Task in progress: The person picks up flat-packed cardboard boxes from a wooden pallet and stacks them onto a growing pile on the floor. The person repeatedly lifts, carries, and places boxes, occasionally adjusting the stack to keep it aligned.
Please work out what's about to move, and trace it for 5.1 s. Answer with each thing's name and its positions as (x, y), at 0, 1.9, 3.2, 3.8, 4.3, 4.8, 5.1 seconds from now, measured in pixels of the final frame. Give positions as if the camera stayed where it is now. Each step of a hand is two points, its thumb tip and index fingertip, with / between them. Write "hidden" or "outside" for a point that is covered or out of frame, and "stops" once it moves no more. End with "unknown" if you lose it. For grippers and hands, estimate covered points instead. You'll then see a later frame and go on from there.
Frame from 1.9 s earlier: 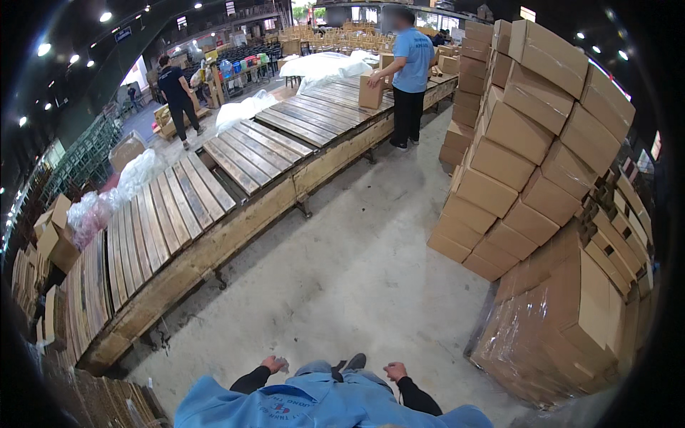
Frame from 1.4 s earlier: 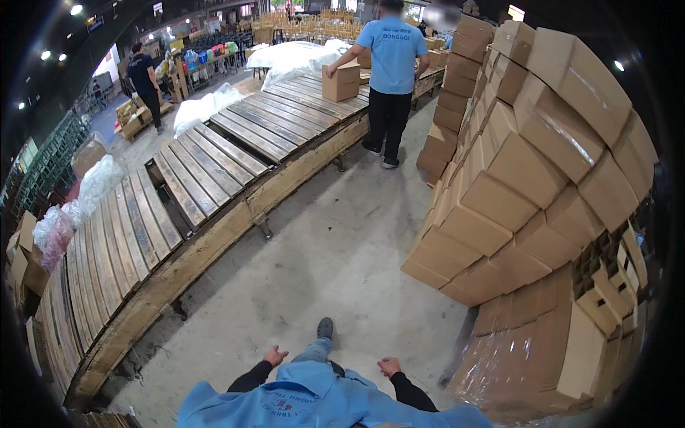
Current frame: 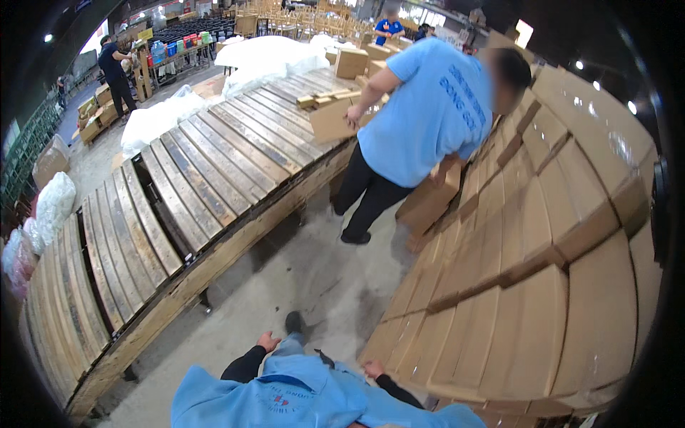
left hand: (282, 339)/(270, 332) (307, 228)/(304, 226) (293, 236)/(298, 232) (302, 230)/(306, 226) (308, 222)/(312, 221) (312, 221)/(316, 219) (314, 220)/(319, 218)
right hand: (360, 365)/(363, 363) (354, 279)/(356, 279) (344, 246)/(348, 246) (348, 249)/(352, 249) (350, 244)/(353, 246) (353, 245)/(356, 247) (355, 247)/(357, 248)

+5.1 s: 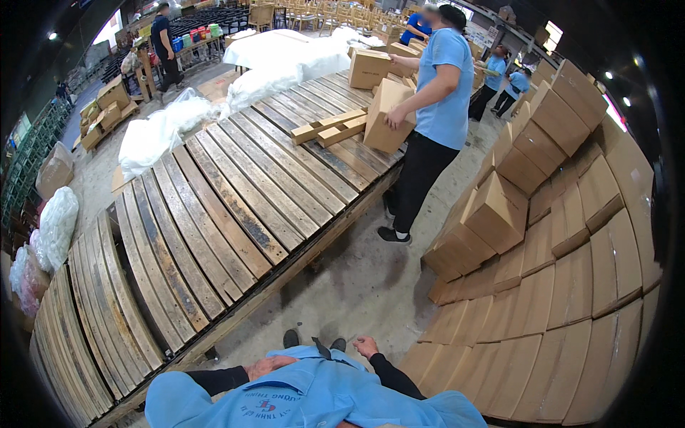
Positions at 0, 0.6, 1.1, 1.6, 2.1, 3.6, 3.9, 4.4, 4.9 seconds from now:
left hand: (287, 375)/(297, 362) (291, 370)/(300, 356) (297, 372)/(305, 354) (300, 366)/(308, 352) (306, 361)/(313, 347) (315, 352)/(325, 339) (318, 349)/(327, 336) (322, 344)/(329, 332) (327, 340)/(334, 327)
right hand: (352, 343)/(356, 339) (354, 337)/(358, 332) (357, 336)/(362, 331) (358, 336)/(362, 331) (359, 331)/(363, 326) (368, 326)/(371, 321) (369, 325)/(372, 320) (370, 322)/(373, 318) (373, 320)/(376, 315)

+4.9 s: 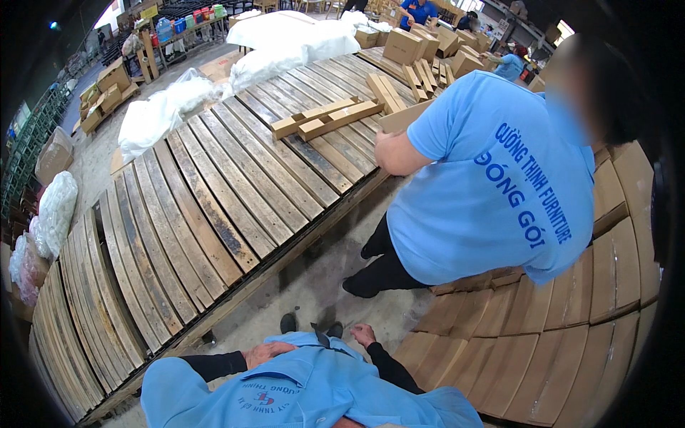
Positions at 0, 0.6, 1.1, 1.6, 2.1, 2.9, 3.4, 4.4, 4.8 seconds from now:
left hand: (285, 364)/(296, 349) (290, 361)/(300, 346) (294, 358)/(304, 343) (291, 354)/(297, 340) (286, 346)/(295, 334) unknown
right hand: (350, 331)/(354, 325) (352, 328)/(356, 322) (355, 325)/(359, 320) (353, 322)/(358, 318) (353, 320)/(357, 317) (352, 319)/(356, 318) (352, 319)/(352, 317) (384, 316)/(387, 313) (390, 288)/(393, 286)

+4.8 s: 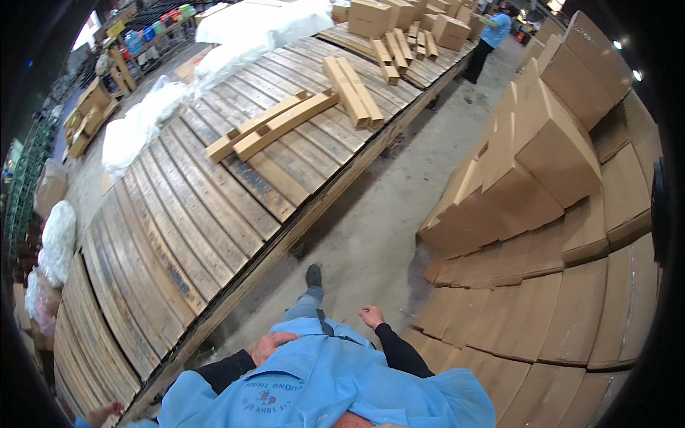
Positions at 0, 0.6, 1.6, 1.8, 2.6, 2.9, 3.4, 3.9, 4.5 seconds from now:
bundle of long cardboard sleeves: (270, 124) (270, 124) (270, 124) (270, 124) (287, 124) (303, 124) (293, 119) (325, 104) (328, 102)
left hand: (288, 358)/(295, 342) (310, 290)/(317, 275) (264, 174)/(244, 172) (251, 165)/(235, 160) (250, 164)/(245, 156) (277, 168)/(276, 160) (305, 156)/(303, 152) (341, 126)/(327, 127) (347, 131)/(330, 128)
right hand: (357, 313)/(362, 308) (387, 272)/(390, 270) (400, 182)/(403, 182) (393, 155)/(396, 154) (357, 126)/(364, 115) (357, 124)/(367, 112) (349, 135)/(347, 130) (360, 120)/(361, 112) (368, 124)/(369, 120)

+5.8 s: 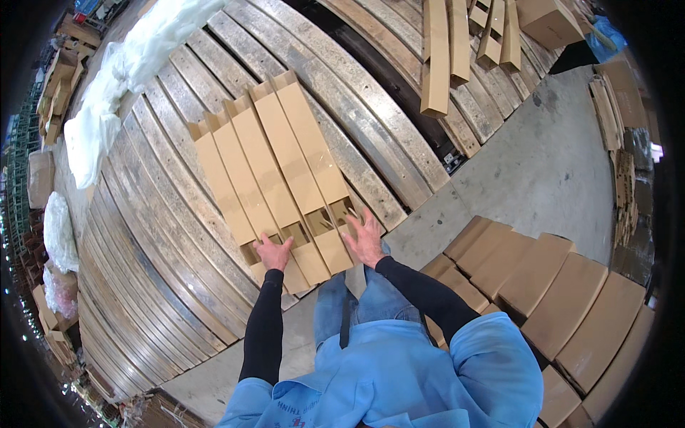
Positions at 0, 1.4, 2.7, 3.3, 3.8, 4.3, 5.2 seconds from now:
bundle of long cardboard sleeves: (246, 193) (261, 200) (282, 381) (284, 412) outside outside outside
bundle of long cardboard sleeves: (305, 171) (323, 165) (309, 162) (212, 249) (173, 351) (177, 394) outside
left hand: (292, 239)/(260, 233) (292, 241)/(267, 238) (312, 379)/(310, 385) (306, 411)/(308, 417) outside outside outside
right hand: (345, 234)/(352, 212) (377, 226)/(388, 195) (291, 224)/(294, 193) (222, 275)/(227, 261) (190, 356)/(174, 344) (184, 394)/(174, 386) outside/(191, 427)

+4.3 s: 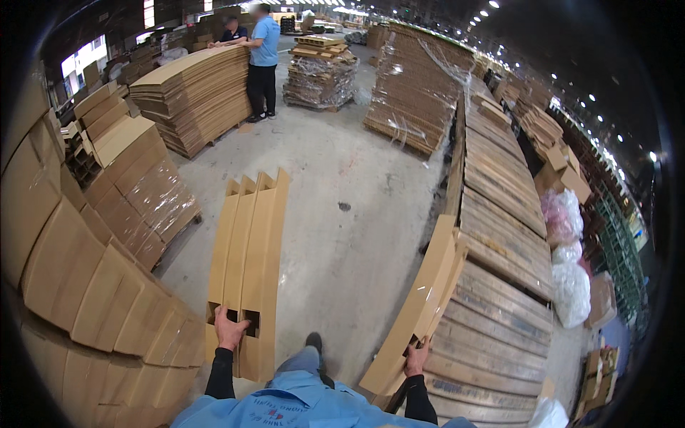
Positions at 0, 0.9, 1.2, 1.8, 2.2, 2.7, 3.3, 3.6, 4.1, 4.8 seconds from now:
bundle of long cardboard sleeves: (248, 267) (286, 139) (295, 116) (304, 83) (302, 69) (301, 51) (290, 36) (292, 34) (296, 35) (305, 30)
bundle of long cardboard sleeves: (420, 303) (378, 153) (370, 129) (369, 98) (362, 69) (354, 53) (343, 47) (343, 48) (346, 52) (355, 40)
left hand: (248, 320)/(231, 304) (288, 175)/(274, 163) (298, 146)/(286, 136) (305, 102)/(296, 94) (303, 84)/(295, 77) (298, 63)/(293, 58) (292, 49)/(285, 44) (291, 45)/(285, 41) (293, 44)/(288, 41) (304, 34)/(301, 32)
right hand: (407, 342)/(424, 332) (379, 177)/(386, 173) (373, 148)/(381, 146) (368, 109)/(376, 111) (361, 76)/(367, 78) (351, 56)/(359, 57) (339, 47)/(348, 47) (338, 48)/(346, 48) (346, 52)/(350, 52) (358, 42)/(359, 40)

